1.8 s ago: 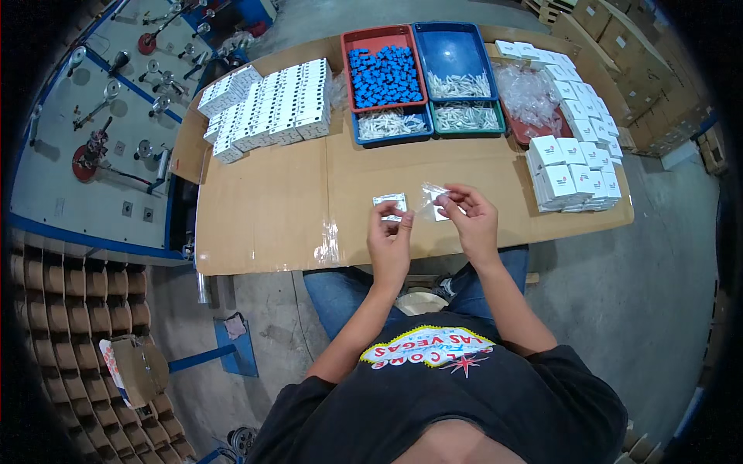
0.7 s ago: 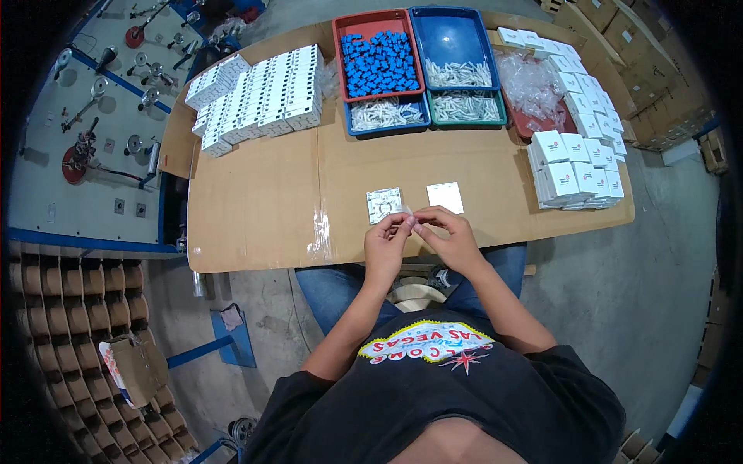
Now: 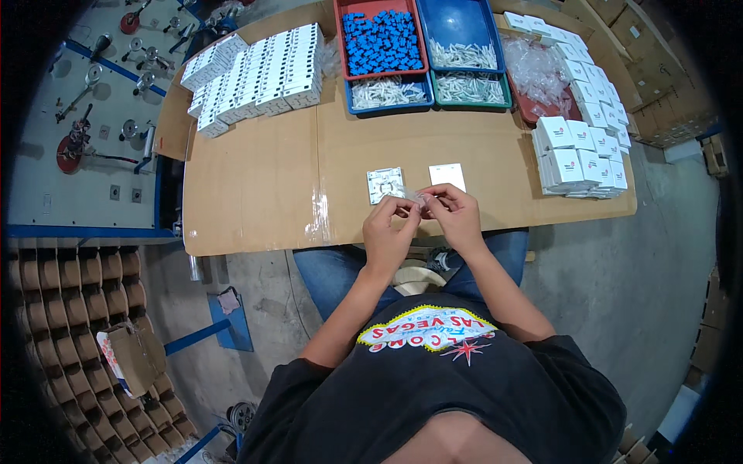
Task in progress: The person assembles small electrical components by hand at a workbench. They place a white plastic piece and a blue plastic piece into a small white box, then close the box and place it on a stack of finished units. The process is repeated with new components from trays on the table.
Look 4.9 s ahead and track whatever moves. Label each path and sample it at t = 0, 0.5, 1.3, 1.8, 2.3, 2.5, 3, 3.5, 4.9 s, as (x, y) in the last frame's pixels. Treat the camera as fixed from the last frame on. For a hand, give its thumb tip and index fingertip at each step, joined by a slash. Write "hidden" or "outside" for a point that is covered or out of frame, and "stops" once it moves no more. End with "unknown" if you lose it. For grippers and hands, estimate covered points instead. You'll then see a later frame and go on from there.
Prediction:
small clear plastic bag: (412, 197) (415, 188) (411, 207) (399, 207) (397, 215) (390, 215) (394, 215) (357, 201) (374, 197)
small white plastic piece: hidden hidden hidden hidden hidden hidden hidden (399, 103) (377, 191)
left hand: (416, 207)/(412, 206) (421, 210)/(418, 210) (402, 196)/(412, 190) (387, 193)/(394, 195) (405, 208)/(402, 209) (404, 212)/(388, 196) (398, 223)/(390, 205) (366, 199)/(354, 187) (381, 205)/(368, 187)
right hand: (425, 197)/(421, 193) (428, 195)/(428, 183) (414, 210)/(419, 193) (412, 215)/(408, 209) (413, 213)/(407, 215) (412, 214)/(409, 218) (405, 209)/(405, 210) (398, 106)/(400, 102) (378, 192)/(381, 188)

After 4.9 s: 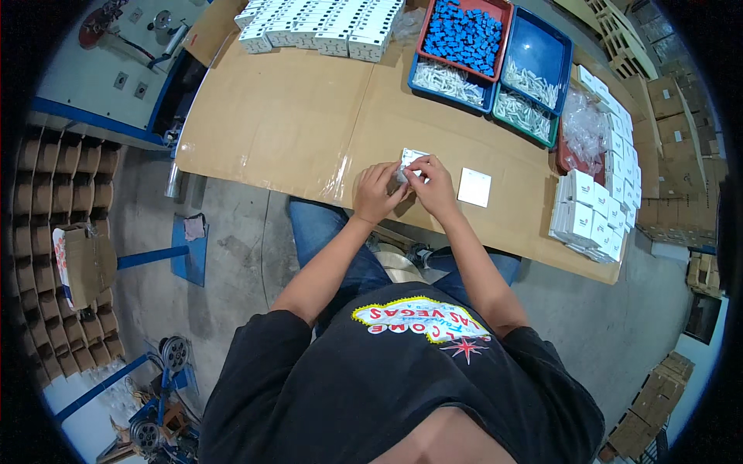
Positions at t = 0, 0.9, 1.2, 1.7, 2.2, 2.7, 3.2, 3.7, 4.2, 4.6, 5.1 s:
small clear plastic bag: (402, 175) (386, 178) (388, 179) (387, 179) (390, 177) (395, 179) (387, 176) (389, 181) stops
small white plastic piece: hidden hidden hidden hidden (515, 128) (404, 171) hidden hidden hidden hidden hidden
small white plastic piece: hidden hidden hidden hidden hidden hidden hidden hidden hidden (540, 88) (418, 166)
right hand: (408, 172)/(411, 169) (516, 117)/(517, 118) (514, 118)/(515, 118) (509, 121)/(512, 120) (516, 120)/(513, 119) (407, 170)/(409, 166) (459, 146)/(459, 146) (541, 100)/(542, 100) (540, 86)/(540, 87) (545, 82)/(549, 85) (424, 167)/(423, 165)

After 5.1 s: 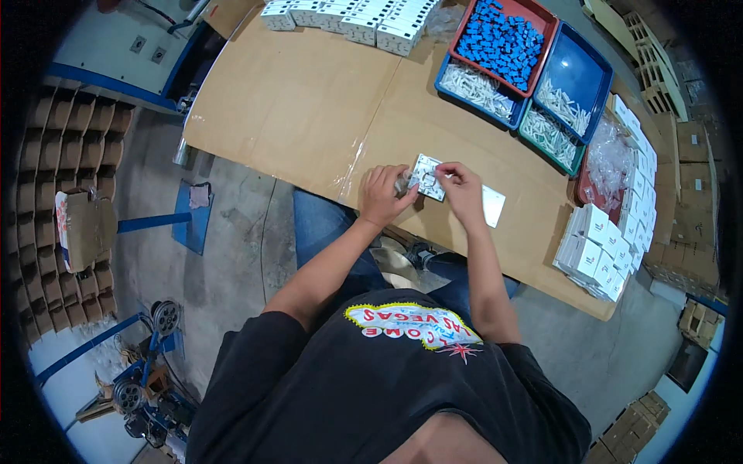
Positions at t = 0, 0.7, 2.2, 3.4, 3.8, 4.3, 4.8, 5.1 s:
small clear plastic bag: (403, 182) (404, 182) (406, 182) (396, 179) (393, 174) (447, 193) (462, 219) (465, 234)
small white plastic piece: hidden hidden hidden hidden (555, 154) (503, 208) (501, 216) (483, 226)
left hand: (414, 187)/(405, 167) (417, 186)/(407, 169) (416, 187)/(407, 167) (403, 180)/(399, 162) (403, 174)/(397, 158) (438, 170)/(469, 177) (455, 201)/(479, 206) (460, 209)/(478, 219)
right hand: (438, 175)/(437, 172) (456, 147)/(457, 143) (415, 171)/(417, 169) (552, 146)/(555, 147) (554, 154)/(556, 154) (511, 218)/(511, 212) (516, 225)/(517, 214) (491, 232)/(495, 221)

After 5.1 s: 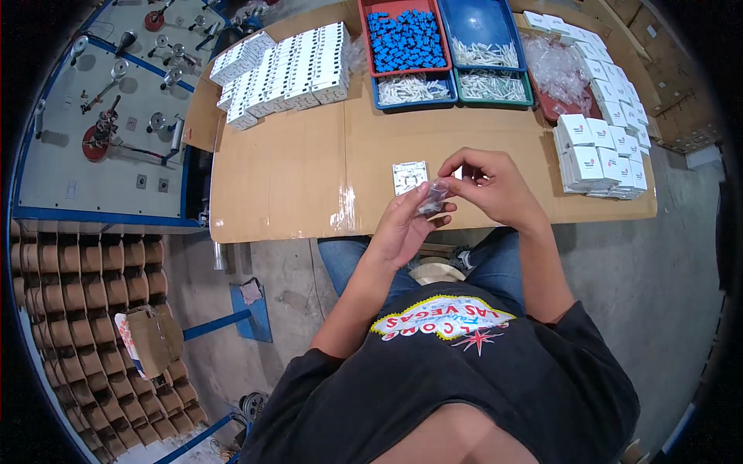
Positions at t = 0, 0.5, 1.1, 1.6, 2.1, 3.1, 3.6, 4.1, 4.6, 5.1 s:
small clear plastic bag: (432, 200) (428, 194) (431, 188) (430, 187) (433, 190) (434, 192) (433, 195) (432, 196) (427, 199) (422, 225)
left hand: (417, 183)/(442, 184) (417, 180)/(440, 186) (424, 181)/(429, 181) (420, 180)/(424, 173) (419, 181)/(424, 175) (426, 186)/(428, 179) (429, 188)/(428, 182) (430, 188)/(431, 183) (419, 188)/(427, 185) (414, 219)/(423, 220)
right hand: (447, 184)/(446, 175) (448, 192)/(446, 186) (447, 183)/(444, 171) (445, 182)/(444, 175) (445, 182)/(444, 177) (444, 183)/(443, 181) (440, 188)/(440, 185) (440, 188)/(440, 185) (437, 192)/(436, 190) (435, 229)/(434, 224)

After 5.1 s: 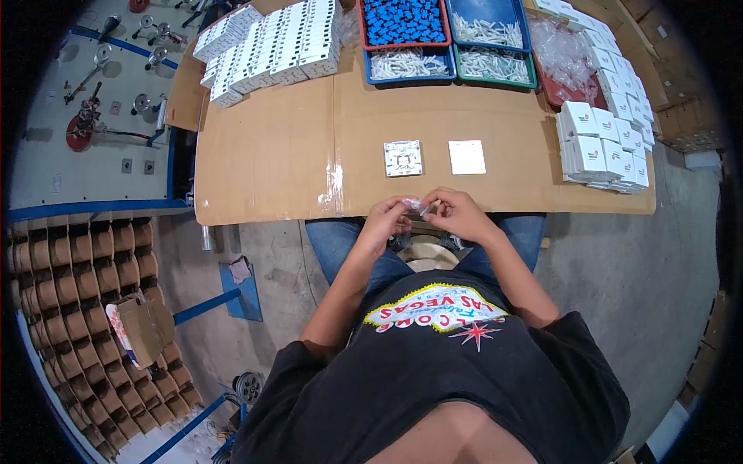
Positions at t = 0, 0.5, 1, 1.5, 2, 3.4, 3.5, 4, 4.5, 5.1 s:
small clear plastic bag: (414, 208) (403, 161) (401, 164) (400, 168) (404, 173) (411, 170) stops
blue plastic connector: hidden hidden hidden hidden hidden hidden hidden hidden outside (396, 77)
left hand: (405, 201)/(415, 202) (398, 164)/(396, 154) (395, 166)/(395, 160) (396, 166)/(393, 162) (398, 173)/(394, 168) (423, 190)/(388, 150) (424, 190)/(388, 152) (424, 189)/(391, 155) stops
right hand: (428, 212)/(426, 207) (415, 159)/(414, 154) (413, 162)/(410, 159) (411, 164)/(412, 162) (413, 175)/(413, 169) (444, 95)/(442, 88) (435, 63)/(433, 56) outside outside (402, 89)/(391, 61)

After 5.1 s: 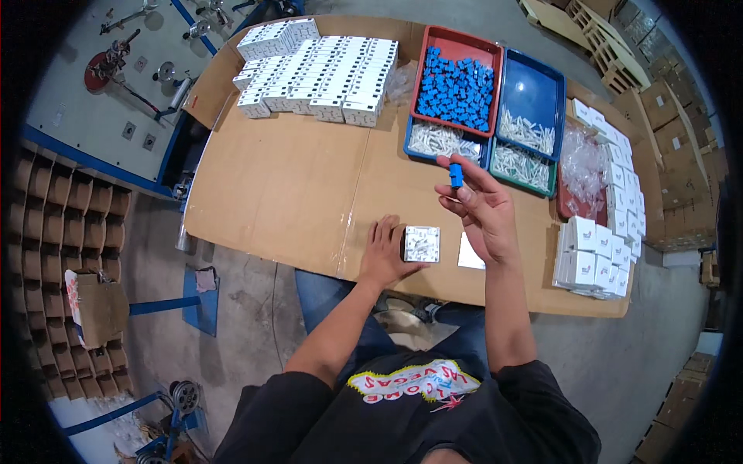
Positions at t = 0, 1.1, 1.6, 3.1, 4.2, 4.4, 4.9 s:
small clear plastic bag: (421, 247) (421, 247) (421, 247) hidden (431, 286) (428, 281) (430, 274)
white square plastic box base: (421, 244) (418, 245) (415, 245) (414, 243) (435, 293) (438, 292) (438, 283)
white square plastic lid: (470, 252) (470, 252) (470, 252) (470, 252) (497, 264) (506, 268) (499, 266)
blue plastic connector: (456, 175) (420, 231) (416, 230) (412, 229) (435, 263) (453, 266) (456, 266)
left hand: (425, 265)/(403, 224) (428, 265)/(405, 224) (430, 265)/(406, 224) (412, 254)/(403, 224) (423, 307)/(433, 256) (414, 285)/(448, 257) (411, 260)/(450, 248)
right hand: (460, 191)/(455, 156) (420, 239)/(422, 222) (417, 238)/(418, 224) (411, 254)/(413, 232) (514, 256)/(515, 250) (525, 257)/(514, 244) (529, 255)/(503, 232)

